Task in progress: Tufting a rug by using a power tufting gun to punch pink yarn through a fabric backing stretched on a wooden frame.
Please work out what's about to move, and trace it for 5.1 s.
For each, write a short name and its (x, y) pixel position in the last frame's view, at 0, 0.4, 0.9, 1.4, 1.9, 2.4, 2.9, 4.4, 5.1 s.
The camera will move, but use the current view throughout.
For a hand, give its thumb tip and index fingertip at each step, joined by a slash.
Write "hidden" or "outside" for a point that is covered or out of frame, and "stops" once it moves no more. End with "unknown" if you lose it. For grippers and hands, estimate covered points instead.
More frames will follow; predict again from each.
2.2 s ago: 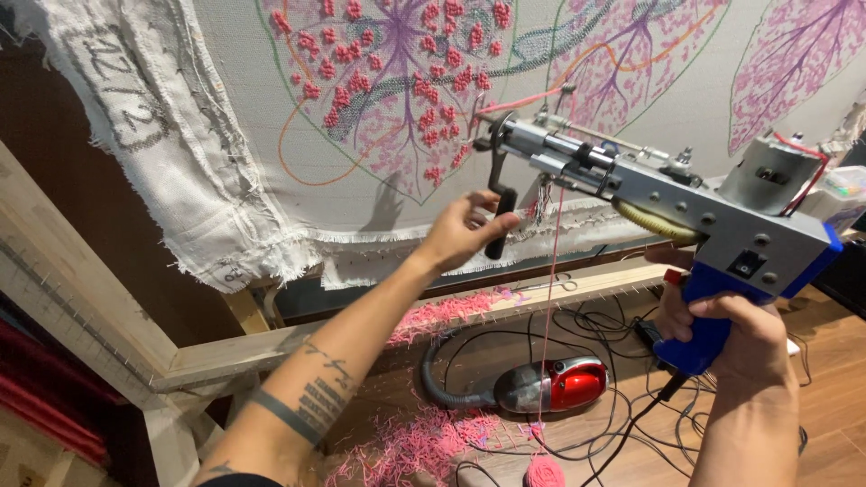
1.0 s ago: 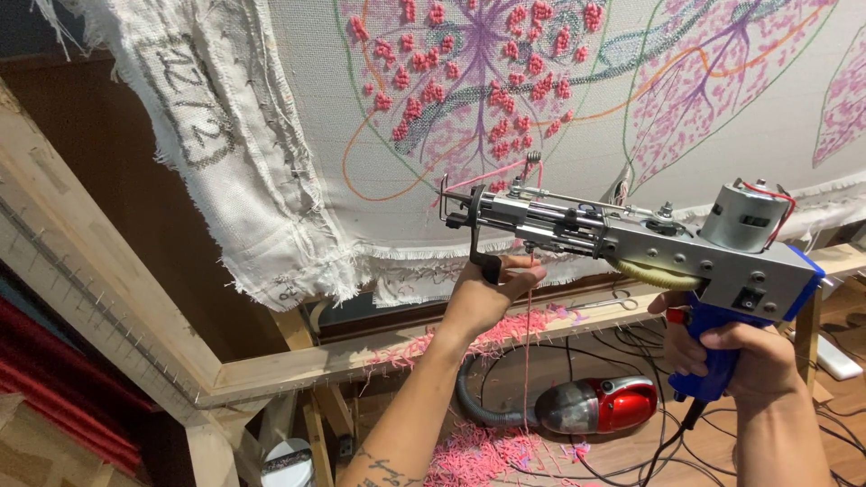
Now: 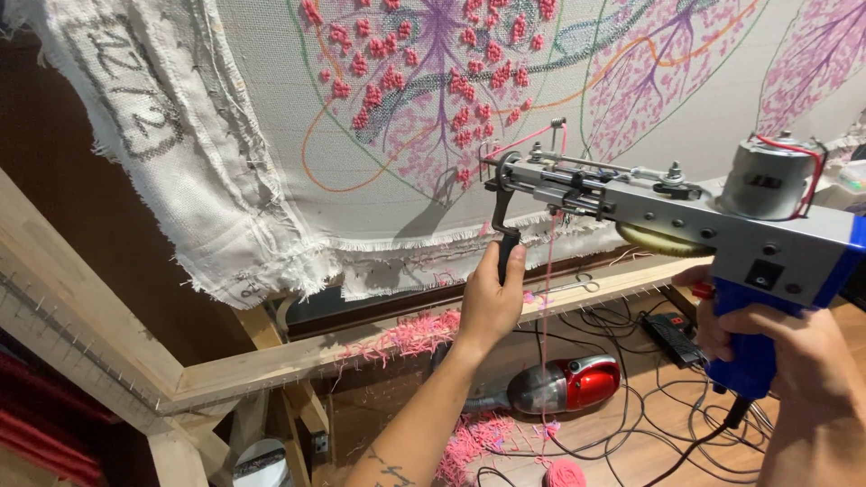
silver and blue tufting gun: (690, 225) (687, 220) (652, 212) (594, 222) (628, 205) (742, 207) (679, 215) (650, 196) (740, 207)
left hand: (519, 252)/(522, 264) (518, 253)/(521, 266) (501, 241)/(510, 249) (475, 224)/(482, 233) (529, 211)/(522, 213) (588, 230)/(587, 238) (572, 242)/(569, 245) (554, 211)/(556, 199) (596, 241)/(590, 248)
right hand: (731, 326)/(696, 279) (728, 323)/(694, 277) (688, 311)/(680, 253) (601, 301)/(600, 306) (654, 298)/(637, 255) (775, 316)/(717, 261) (724, 316)/(693, 270) (681, 299)/(666, 260) (778, 317)/(724, 266)

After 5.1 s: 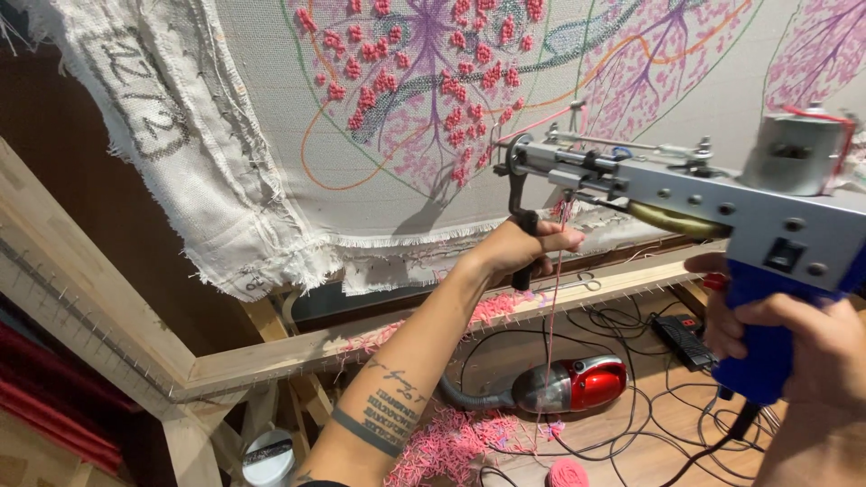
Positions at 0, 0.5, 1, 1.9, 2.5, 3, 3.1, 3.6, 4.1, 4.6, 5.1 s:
silver and blue tufting gun: (714, 206) (659, 206) (604, 199) (627, 193) (733, 197) (655, 201) (646, 199) (597, 199) (622, 194) (709, 203) (680, 201)
left hand: (579, 241)/(575, 248) (557, 244)/(555, 247) (533, 221)/(527, 229) (536, 211)/(543, 201) (584, 236)/(587, 238) (555, 236)/(557, 238) (551, 232)/(552, 234) (530, 213)/(530, 209) (539, 210)/(542, 204) (578, 240)/(574, 247) (573, 247)/(569, 245)
right hand: (749, 314)/(698, 264) (699, 305)/(659, 261) (627, 293)/(609, 258) (652, 290)/(629, 257) (771, 310)/(715, 257) (695, 300)/(661, 258) (683, 297)/(654, 255) (621, 290)/(608, 263) (643, 289)/(630, 256) (742, 304)/(691, 263) (722, 303)/(677, 258)

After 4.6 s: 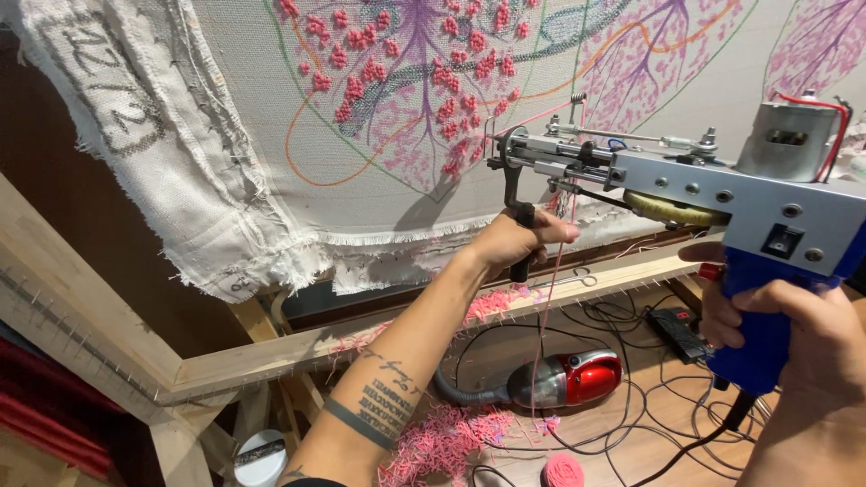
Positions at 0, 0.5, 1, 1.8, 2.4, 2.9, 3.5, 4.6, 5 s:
silver and blue tufting gun: (713, 193) (683, 192) (612, 187) (621, 182) (776, 182) (815, 186) (803, 189) (816, 192) (816, 194)
left hand: (576, 233)/(572, 240) (571, 241)/(567, 238) (543, 217)/(538, 221) (537, 206)/(534, 191) (595, 199)/(600, 205) (496, 148)/(473, 155) (484, 185)/(482, 188) (513, 198)/(493, 166) (456, 192)/(463, 129)
right hand: (749, 300)/(694, 256) (727, 299)/(680, 251) (640, 289)/(624, 249) (638, 283)/(611, 243) (801, 293)/(723, 241) (814, 298)/(747, 243) (799, 300)/(737, 243) (807, 302)/(742, 247) (808, 310)/(770, 257)

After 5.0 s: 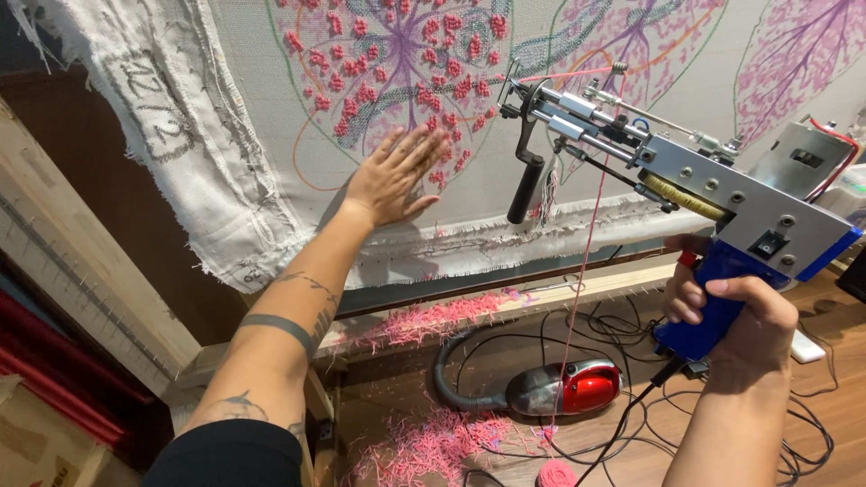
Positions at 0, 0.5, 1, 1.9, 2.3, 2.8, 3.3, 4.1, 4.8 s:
silver and blue tufting gun: (724, 192) (720, 194) (613, 215) (548, 227) (550, 234) (546, 236) (551, 236) (558, 218) (566, 177)
left hand: (440, 196)/(444, 141) (481, 216)/(487, 161) (481, 248)/(476, 211) (434, 256)/(434, 231) (444, 258)/(449, 254) (439, 255)/(442, 253) (441, 261)/(443, 256) (431, 245)/(455, 262) (454, 182)/(466, 208)
right hand: (722, 292)/(692, 248) (723, 294)/(698, 252) (638, 295)/(605, 236) (562, 282)/(533, 240) (569, 287)/(539, 245) (564, 290)/(536, 258) (569, 291)/(538, 266) (579, 265)/(579, 275) (577, 256)/(575, 242)

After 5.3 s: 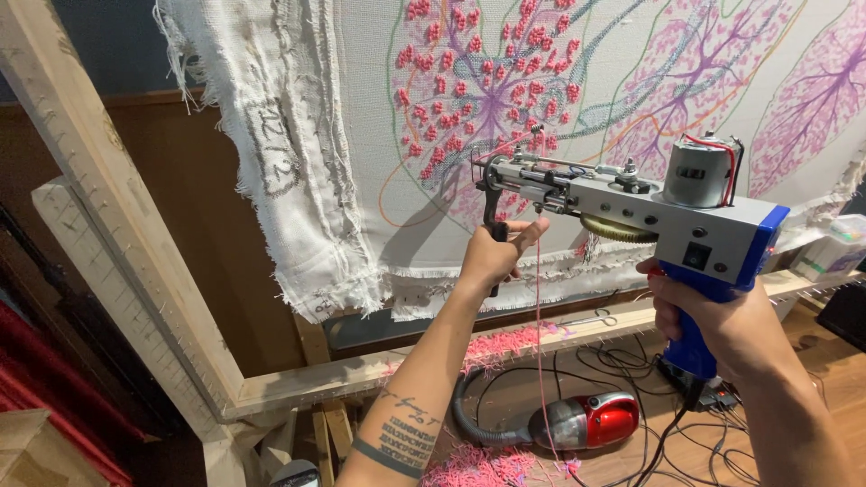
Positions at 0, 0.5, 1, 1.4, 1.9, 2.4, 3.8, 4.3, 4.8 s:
silver and blue tufting gun: (645, 216) (606, 208) (577, 192) (602, 192) (672, 205) (651, 209) (608, 175) (690, 182) (646, 192)
left hand: (545, 221)/(540, 234) (533, 219)/(528, 228) (520, 199)/(510, 198) (526, 196)/(529, 196) (560, 224)/(569, 214) (551, 230)/(559, 233) (521, 197)/(536, 194) (560, 224)/(566, 231) (551, 230)/(548, 240)
right hand: (655, 289)/(652, 272) (618, 278)/(617, 263) (570, 256)/(572, 252) (602, 263)/(599, 243) (678, 284)/(668, 260) (665, 283)/(656, 263) (615, 251)/(613, 226) (706, 269)/(678, 241) (662, 267)/(649, 253)

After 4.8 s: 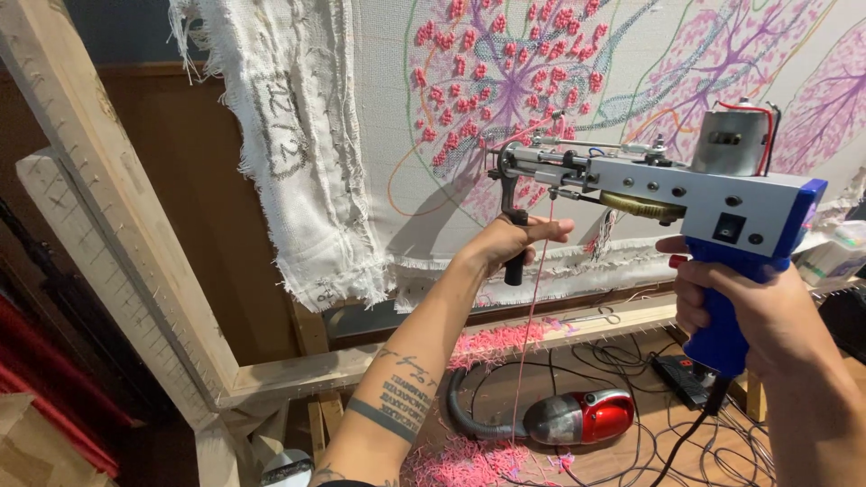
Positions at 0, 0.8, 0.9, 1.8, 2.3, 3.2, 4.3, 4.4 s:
silver and blue tufting gun: (671, 189) (609, 180) (607, 178) (711, 185) (709, 206) (740, 212) (679, 205) (686, 209)
left hand: (568, 225)/(561, 235) (537, 194)/(537, 198) (538, 190)/(535, 202) (591, 206)/(573, 216) (590, 237)/(592, 238) (489, 127)/(487, 135) (552, 219)/(553, 225) (558, 220)/(561, 222)
right hand: (686, 269)/(671, 253) (605, 254)/(599, 241) (607, 253)/(603, 236) (722, 277)/(696, 244) (720, 297)/(698, 261) (744, 297)/(717, 263) (693, 287)/(669, 253) (694, 292)/(676, 260)

